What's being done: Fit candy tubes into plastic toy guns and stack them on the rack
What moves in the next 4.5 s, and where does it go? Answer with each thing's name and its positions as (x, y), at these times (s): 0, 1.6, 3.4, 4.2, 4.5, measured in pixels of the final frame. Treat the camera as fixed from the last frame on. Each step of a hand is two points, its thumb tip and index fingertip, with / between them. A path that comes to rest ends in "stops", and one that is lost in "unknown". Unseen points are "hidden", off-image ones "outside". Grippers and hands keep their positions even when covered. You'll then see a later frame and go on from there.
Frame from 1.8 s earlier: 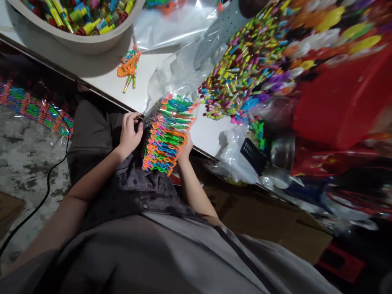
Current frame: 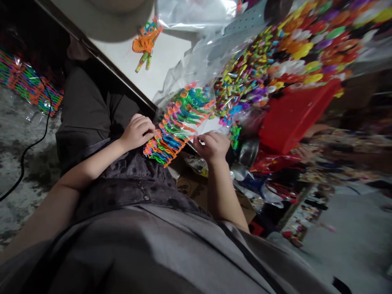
clear bag of stacked toy guns: (179, 125) (139, 128) (111, 133) (110, 126) (64, 90)
left hand: (159, 134)/(152, 134) (121, 146)/(104, 142) unknown
right hand: (194, 136)/(199, 142) (176, 135)/(190, 144) (100, 236)/(108, 225) (96, 226)/(101, 216) (100, 199)/(107, 190)

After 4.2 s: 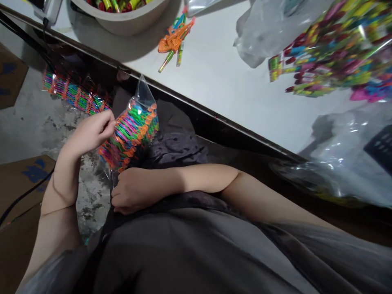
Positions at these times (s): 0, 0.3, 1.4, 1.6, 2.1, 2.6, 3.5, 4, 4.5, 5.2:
clear bag of stacked toy guns: (129, 132) (100, 112) (112, 119) (112, 117) (106, 115) (98, 112) (103, 120) stops
left hand: (115, 125)/(111, 130) (82, 114)/(76, 119) (115, 125)/(116, 125) (120, 124)/(119, 123) unknown
right hand: (116, 210)/(124, 205) (125, 192)/(134, 187) (124, 135)/(123, 137) (123, 133)/(123, 134) (122, 132)/(122, 132) (157, 71)/(154, 65) (172, 68)/(167, 57) (173, 67)/(167, 57) (174, 70)/(168, 63) (159, 69)/(160, 59)

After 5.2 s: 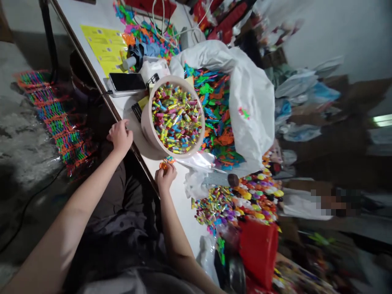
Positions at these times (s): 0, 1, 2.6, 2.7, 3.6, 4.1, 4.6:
black plastic rack: (137, 111) (139, 112) (141, 121) (139, 141) (166, 180) (171, 182) (185, 181)
orange toy gun with candy tube: (165, 166) (165, 166) (165, 166) (165, 166) (182, 190) (190, 196) (163, 184)
green toy gun with candy tube: hidden hidden hidden hidden (187, 185) (184, 191) (157, 195)
round basin of candy tubes: (176, 117) (176, 117) hidden hidden (185, 110) stops
left hand: (126, 132)/(128, 123) (140, 112)/(140, 111) (133, 146)/(141, 140) (131, 170)/(139, 162) (159, 205)/(168, 204) (163, 205)/(168, 203) (169, 201)/(162, 193)
right hand: (162, 170)/(164, 165) (179, 168)/(175, 166) unknown

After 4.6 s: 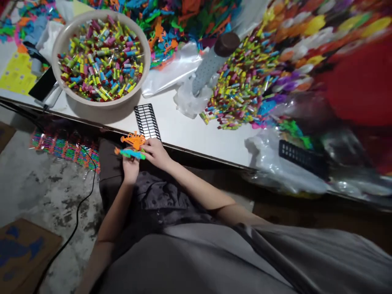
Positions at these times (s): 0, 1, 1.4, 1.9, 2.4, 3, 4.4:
black plastic rack: (147, 123) (151, 126) (151, 127) (149, 131) (150, 131) (150, 131) (149, 140)
orange toy gun with candy tube: (134, 140) (163, 93) (161, 97) (155, 98) (150, 96) (150, 94) (147, 103)
green toy gun with candy tube: (130, 154) (143, 106) (138, 103) (144, 100) (141, 95) (139, 95) (139, 106)
left hand: (142, 150)/(138, 148) (140, 110)/(138, 109) (139, 109)/(137, 106) (143, 109)/(139, 108) (142, 107)/(139, 104) (142, 104)/(138, 103) (140, 114)/(138, 107)
right hand: (140, 152)/(139, 151) (156, 98)/(156, 96) (157, 103)/(157, 103) (154, 107)/(154, 104) (154, 107)/(153, 101) (154, 106)/(152, 100) (148, 110)/(150, 109)

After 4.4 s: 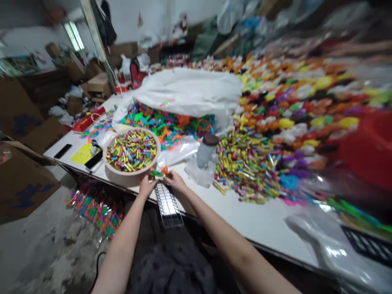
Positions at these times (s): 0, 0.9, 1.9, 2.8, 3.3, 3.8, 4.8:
black plastic rack: (167, 204) (169, 209) (166, 201) (166, 202) (167, 202) (168, 195) (165, 203)
orange toy gun with candy tube: (165, 171) (171, 182) (165, 173) stops
green toy gun with candy tube: (157, 174) (164, 188) (160, 177) (159, 177) (159, 178) (161, 176) (158, 180)
left hand: (158, 180)/(156, 174) (158, 189)/(158, 188) (155, 181)/(154, 179) (154, 181)/(153, 179) stops
right hand: (164, 177)/(166, 176) (171, 185)/(171, 186) (151, 158)/(149, 151) (143, 167)/(142, 166) (149, 147)/(149, 150) (170, 141)/(172, 133) (187, 160)/(191, 160)

